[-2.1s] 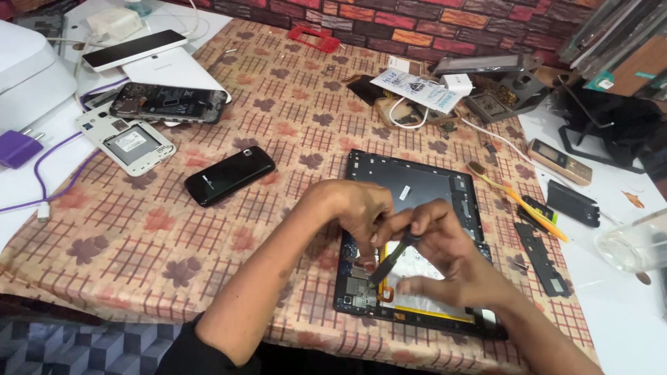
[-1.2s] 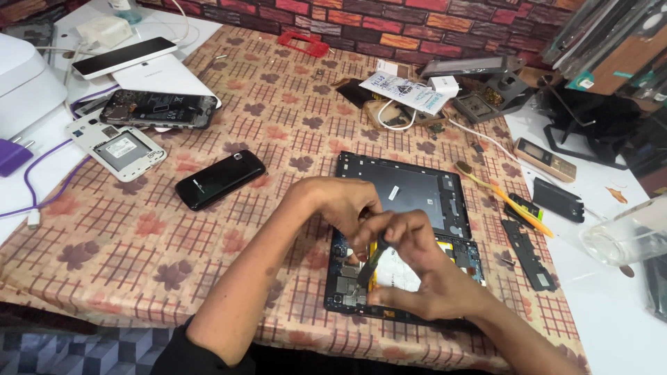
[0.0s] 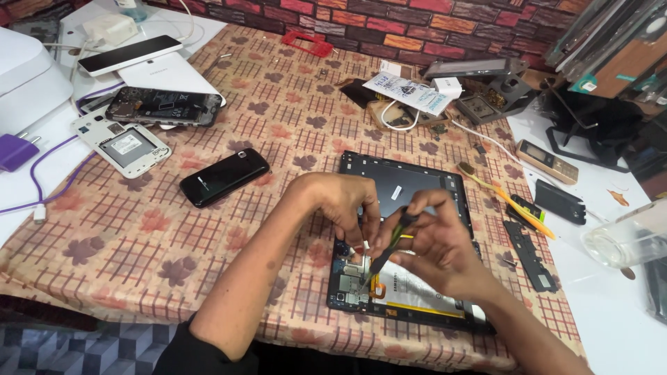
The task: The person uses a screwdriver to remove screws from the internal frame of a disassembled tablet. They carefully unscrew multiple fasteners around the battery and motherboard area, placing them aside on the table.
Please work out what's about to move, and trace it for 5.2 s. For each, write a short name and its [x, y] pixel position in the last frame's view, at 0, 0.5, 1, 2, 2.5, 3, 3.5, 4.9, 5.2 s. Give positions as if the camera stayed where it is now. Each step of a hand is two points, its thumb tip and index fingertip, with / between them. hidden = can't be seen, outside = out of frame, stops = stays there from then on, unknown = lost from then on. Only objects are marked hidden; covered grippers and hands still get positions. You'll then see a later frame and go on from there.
black and green precision screwdriver: [388, 251] [391, 244] [356, 285] [360, 287] [426, 198] [388, 257] [374, 272] [369, 284] [376, 280]
left hand: [354, 248]/[368, 242] [359, 247]/[366, 241] [380, 205]/[386, 198] [378, 204]/[379, 198] [372, 200]/[375, 193] [354, 258]/[360, 227] [353, 255]/[357, 226] stops
right hand: [396, 256]/[410, 212] [390, 260]/[399, 209] [361, 303]/[330, 263] [373, 295]/[360, 278] [418, 202]/[423, 177] [385, 270]/[404, 213] [371, 294]/[387, 245] [367, 309]/[380, 270] [380, 300]/[391, 261]

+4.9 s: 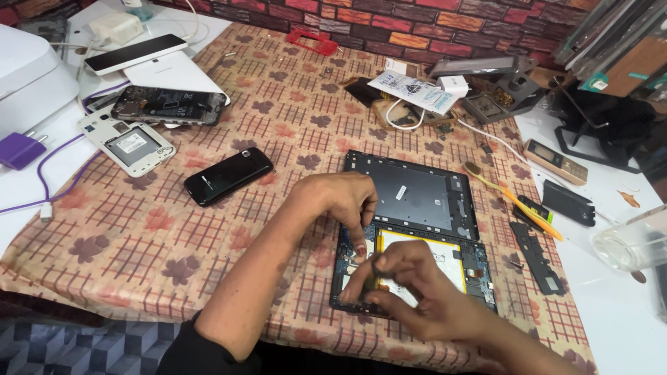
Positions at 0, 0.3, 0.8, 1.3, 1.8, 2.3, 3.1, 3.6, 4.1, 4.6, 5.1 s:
black and green precision screwdriver: [371, 282] [378, 279] [374, 281] [374, 275] [375, 288] [378, 280] [357, 291] [348, 297] [351, 295] [353, 294] [356, 301]
left hand: [355, 254]/[356, 224] [355, 253]/[355, 222] [345, 261]/[361, 227] [342, 295]/[425, 222] [341, 296]/[418, 213] [342, 291]/[415, 221] [377, 246]/[401, 194] [381, 239]/[397, 191] [379, 249]/[399, 199] [339, 271]/[397, 203] [340, 272]/[396, 207]
right hand: [369, 307]/[382, 269] [382, 299]/[393, 259] [380, 297]/[392, 258] [374, 304]/[390, 264] [380, 311]/[389, 274] [385, 295]/[400, 259] [353, 310]/[333, 266] [375, 314]/[331, 281] [362, 322]/[327, 290] [358, 307]/[347, 274] [358, 310]/[346, 275]

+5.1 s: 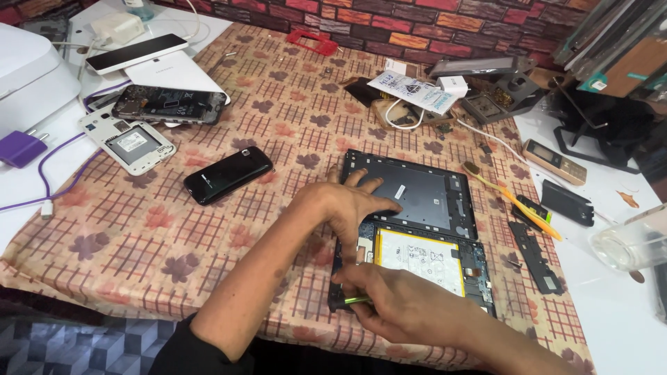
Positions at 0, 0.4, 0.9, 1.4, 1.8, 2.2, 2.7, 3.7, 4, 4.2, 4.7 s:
black and green precision screwdriver: [356, 300] [343, 300] [377, 273] [386, 264] [383, 267] [381, 272] [380, 277] [373, 277] [370, 274] [373, 268] [372, 288]
right hand: [358, 309]/[346, 274] [359, 326]/[338, 310] [380, 293]/[366, 253] [370, 283]/[409, 246] [367, 286]/[404, 254] [365, 292]/[402, 260] [368, 295]/[403, 260] [386, 290]/[392, 254] [377, 297]/[388, 254] [378, 283]/[391, 242] [366, 311]/[345, 252]

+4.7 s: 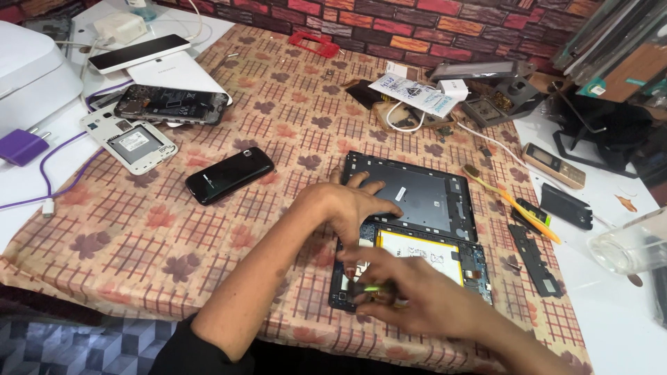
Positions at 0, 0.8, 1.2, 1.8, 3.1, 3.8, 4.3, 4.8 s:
black and green precision screwdriver: [373, 290] [371, 260] [452, 180] [403, 241] [386, 269] [385, 281] stops
left hand: [339, 270]/[398, 213] [343, 273]/[395, 211] [365, 183]/[370, 157] [357, 273]/[370, 251] [363, 261]/[377, 240] [347, 291]/[357, 261] [354, 297]/[361, 277] [350, 296]/[362, 267]
right hand: [367, 312]/[346, 254] [380, 273]/[372, 246] [436, 183]/[462, 153] [393, 263]/[417, 199] [385, 292]/[398, 252] [395, 294]/[406, 260] [388, 297]/[402, 263] [391, 300]/[400, 265]

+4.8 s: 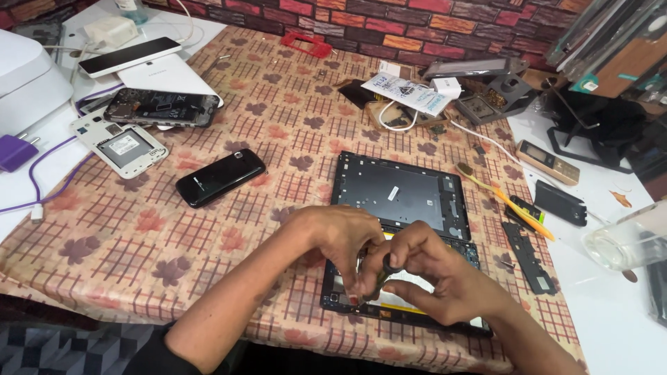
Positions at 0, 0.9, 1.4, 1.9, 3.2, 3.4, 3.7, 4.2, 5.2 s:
black and green precision screwdriver: [377, 281] [379, 262] [376, 279] [380, 269] [393, 260] [385, 271] [382, 270] [385, 271] [395, 267]
left hand: [346, 297]/[358, 268] [353, 268]/[362, 257] [347, 303]/[364, 280] [346, 304]/[358, 273] [347, 301]/[366, 281] [344, 299]/[363, 278] [346, 300]/[364, 272] [348, 301]/[367, 276] [350, 297]/[366, 280]
right hand: [385, 302]/[393, 266] [388, 278]/[396, 233] [382, 296]/[394, 257] [390, 283]/[399, 242] [403, 273]/[420, 230] [396, 282]/[407, 242] [394, 282]/[403, 243] [397, 283]/[407, 243] [405, 279]/[423, 239]

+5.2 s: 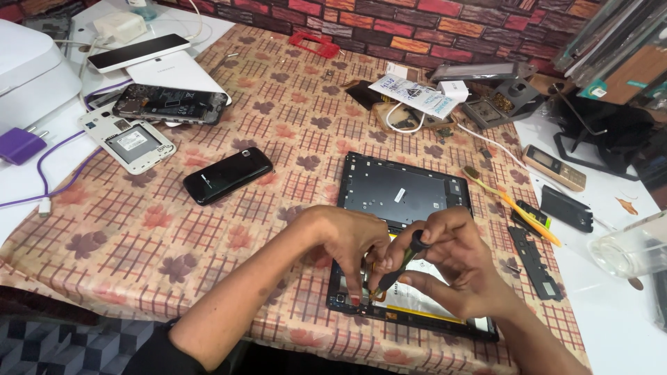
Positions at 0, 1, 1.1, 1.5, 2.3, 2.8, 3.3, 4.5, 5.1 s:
black and green precision screwdriver: [397, 269] [405, 258] [412, 248] [467, 188] [386, 250] [386, 251] [383, 262] [386, 252] [384, 253]
left hand: [351, 298]/[366, 281] [366, 304]/[374, 292] [365, 301]/[377, 292] [399, 202]/[403, 192] [358, 258]/[369, 239] [359, 263]/[367, 247] [355, 283]/[365, 267] [351, 280]/[360, 260] [351, 279]/[358, 259]
right hand: [407, 281]/[426, 241] [415, 267]/[442, 226] [419, 256]/[451, 216] [464, 186]/[511, 143] [384, 263]/[403, 218] [387, 264]/[406, 218] [395, 271]/[407, 237] [390, 269]/[410, 226] [392, 262]/[407, 222]

